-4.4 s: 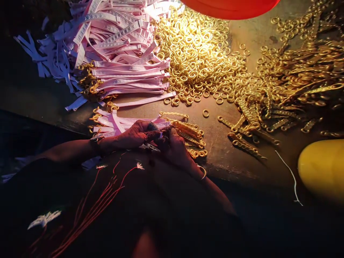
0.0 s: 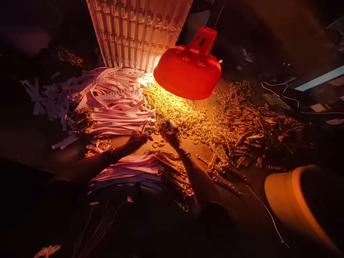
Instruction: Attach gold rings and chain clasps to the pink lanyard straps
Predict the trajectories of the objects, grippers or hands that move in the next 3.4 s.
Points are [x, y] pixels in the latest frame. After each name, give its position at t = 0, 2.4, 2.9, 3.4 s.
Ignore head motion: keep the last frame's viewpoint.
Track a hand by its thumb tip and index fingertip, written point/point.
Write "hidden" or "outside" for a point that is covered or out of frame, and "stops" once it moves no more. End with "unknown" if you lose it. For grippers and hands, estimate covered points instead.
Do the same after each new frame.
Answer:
pink lanyard strap: [125, 146] [130, 150] [130, 146] [129, 171]
gold chain clasp: [168, 128] [163, 138] [163, 134] [161, 166]
left hand: [154, 133]/[152, 139] [155, 137]/[152, 137] [157, 136]/[153, 139] [157, 168]/[153, 171]
right hand: [163, 121]/[164, 127] [170, 185]/[168, 167] [159, 137]/[159, 135] [151, 174]/[158, 173]

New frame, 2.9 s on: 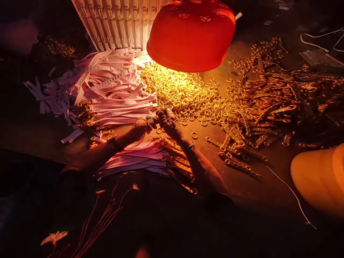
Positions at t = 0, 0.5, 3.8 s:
pink lanyard strap: [128, 134] [129, 157] hidden
gold chain clasp: [163, 118] [163, 152] hidden
left hand: [157, 122]/[154, 125] [158, 154]/[154, 157] [153, 130]/[153, 127]
right hand: [158, 122]/[159, 120] [154, 160]/[161, 159] [170, 92]/[168, 97]

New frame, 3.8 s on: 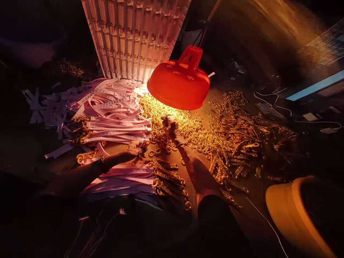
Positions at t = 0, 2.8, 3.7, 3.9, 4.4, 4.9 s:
gold chain clasp: [169, 126] [161, 142] [163, 136] [163, 135] [160, 143] [156, 144]
left hand: [146, 153]/[146, 150] [152, 149]/[148, 149] [148, 146]/[144, 148] [150, 146]/[145, 147] [151, 140]/[148, 144] [151, 140]/[148, 144]
right hand: [163, 120]/[161, 123] [157, 142]/[156, 137] unknown

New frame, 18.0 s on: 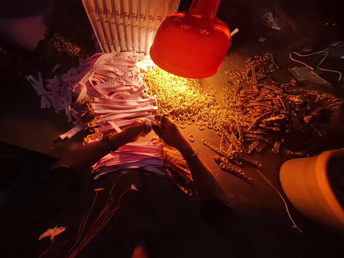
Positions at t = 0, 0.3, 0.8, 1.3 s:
pink lanyard strap: [125, 133] [123, 153] [123, 163] [123, 166]
gold chain clasp: [159, 122] [155, 148] [153, 157] [153, 156]
left hand: [158, 124]/[149, 130] [152, 150]/[145, 153] [150, 159]/[143, 164] [151, 157]/[142, 159]
right hand: [151, 128]/[154, 124] [148, 157]/[152, 154] [144, 161]/[149, 162] [146, 159]/[154, 164]

